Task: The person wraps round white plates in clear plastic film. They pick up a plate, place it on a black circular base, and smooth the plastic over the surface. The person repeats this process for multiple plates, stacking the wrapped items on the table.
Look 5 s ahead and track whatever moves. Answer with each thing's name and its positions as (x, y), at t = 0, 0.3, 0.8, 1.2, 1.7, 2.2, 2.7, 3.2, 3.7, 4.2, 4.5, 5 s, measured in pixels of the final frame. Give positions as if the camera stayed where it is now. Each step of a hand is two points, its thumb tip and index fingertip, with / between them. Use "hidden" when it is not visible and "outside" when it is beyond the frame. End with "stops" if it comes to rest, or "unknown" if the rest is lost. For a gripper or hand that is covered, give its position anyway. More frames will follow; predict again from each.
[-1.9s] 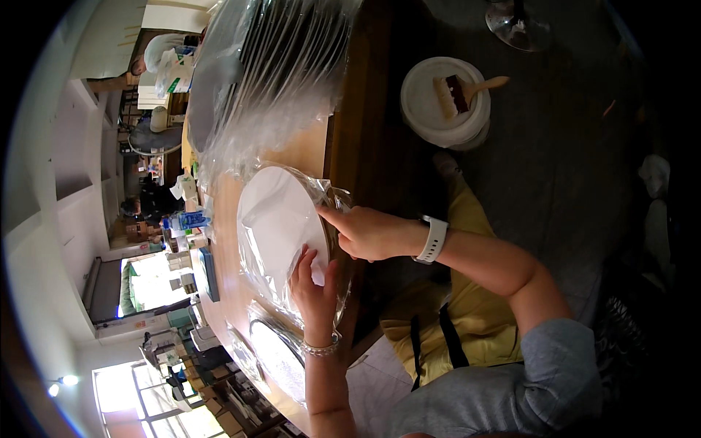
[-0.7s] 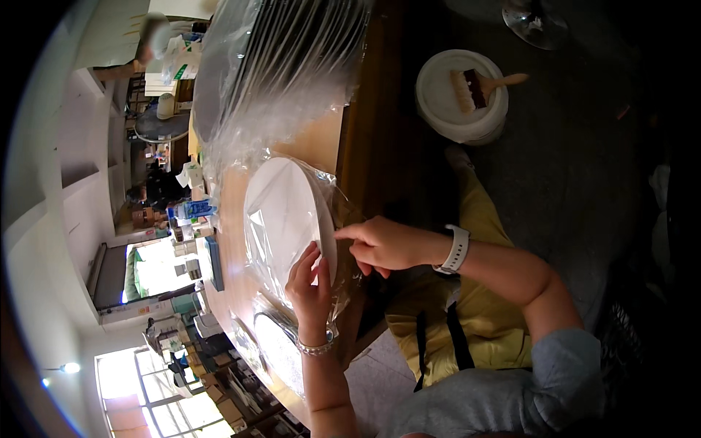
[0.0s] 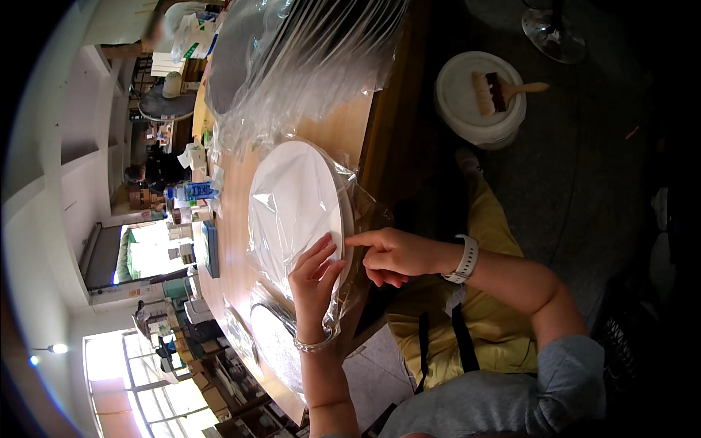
left hand: (342, 262)/(332, 242) (325, 259)/(325, 240) (341, 264)/(328, 244) (327, 264)/(326, 244) (338, 267)/(330, 244) (343, 269)/(332, 248) (329, 263)/(329, 245) (335, 268)/(328, 248) (338, 270)/(328, 249) (327, 264)/(327, 245) (341, 271)/(329, 251) (324, 263)/(327, 243)

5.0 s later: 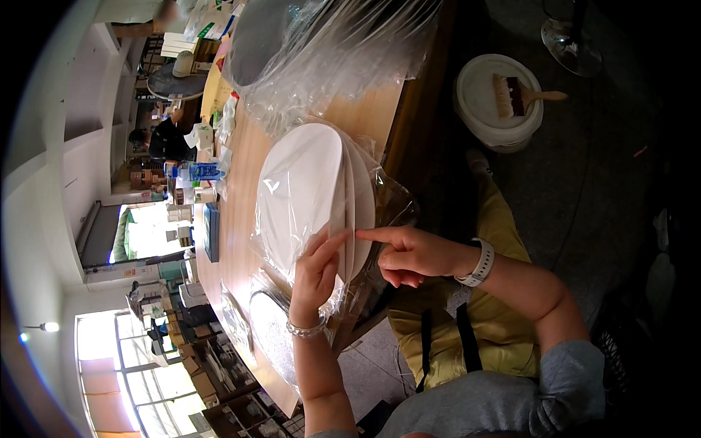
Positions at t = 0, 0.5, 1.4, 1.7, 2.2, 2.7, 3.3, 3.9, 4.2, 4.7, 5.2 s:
bunch of white round sheets: (302, 200) (302, 200) (303, 203) (305, 210) (306, 205) (431, 253) outside (295, 5) stops
clear plastic bag: (273, 332) (273, 332) (273, 332) (273, 332) (273, 332) (273, 332) (273, 332) (283, 343) (290, 342) stops
left hand: (338, 253)/(343, 232) (349, 260)/(344, 237) (351, 258)/(348, 228) (370, 258)/(355, 240) (392, 255)/(378, 230) (403, 242)/(393, 218) (319, 353)/(306, 344) (319, 359)/(314, 356) (328, 373)/(321, 368) (326, 384)/(317, 383) (318, 372)/(311, 368)
right hand: (381, 261)/(354, 232) (382, 261)/(355, 233) (376, 253)/(354, 229) (355, 211)/(362, 212) (352, 213)/(350, 193) (536, 330)/(509, 283) outside (302, 346)/(292, 347) (316, 334)/(307, 339) stops

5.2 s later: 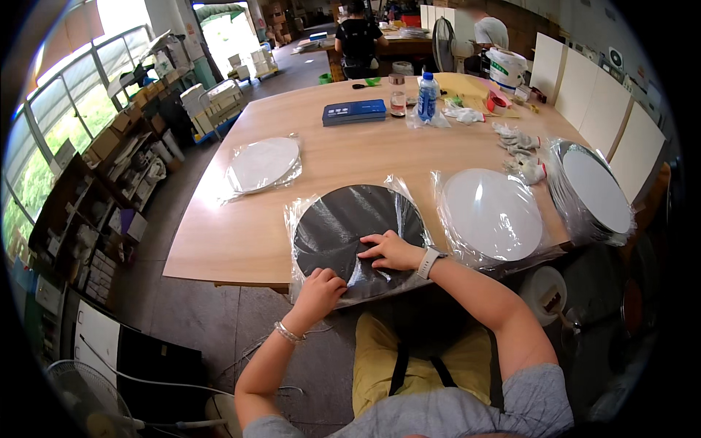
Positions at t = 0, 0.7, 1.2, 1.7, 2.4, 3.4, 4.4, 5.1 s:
clear plastic bag: (359, 245) (358, 251) (360, 250) (364, 251) (368, 248) (381, 251) stops
left hand: (342, 292)/(341, 282) (333, 328)/(337, 321) (330, 320)/(333, 311) (371, 304)/(380, 284) (368, 301)/(371, 289) (376, 297)/(378, 283) (370, 304)/(373, 290) (369, 305)/(374, 291)
right hand: (374, 267)/(359, 259) (371, 268)/(358, 258) (379, 258)/(368, 247) (422, 311)/(421, 307) (414, 313)/(412, 309) (415, 304)/(409, 291) stops

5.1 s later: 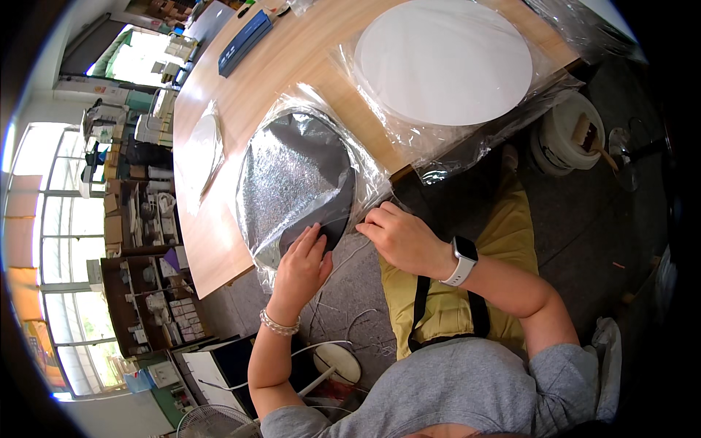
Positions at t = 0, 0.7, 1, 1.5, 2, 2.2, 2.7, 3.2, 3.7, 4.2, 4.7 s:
left hand: (327, 254)/(323, 237) (327, 254)/(321, 229) (316, 251)/(311, 223) (327, 252)/(319, 230) stops
right hand: (377, 240)/(363, 226) (377, 241)/(363, 228) (373, 245)/(359, 234) (347, 243)/(325, 226) (356, 245)/(328, 225) stops

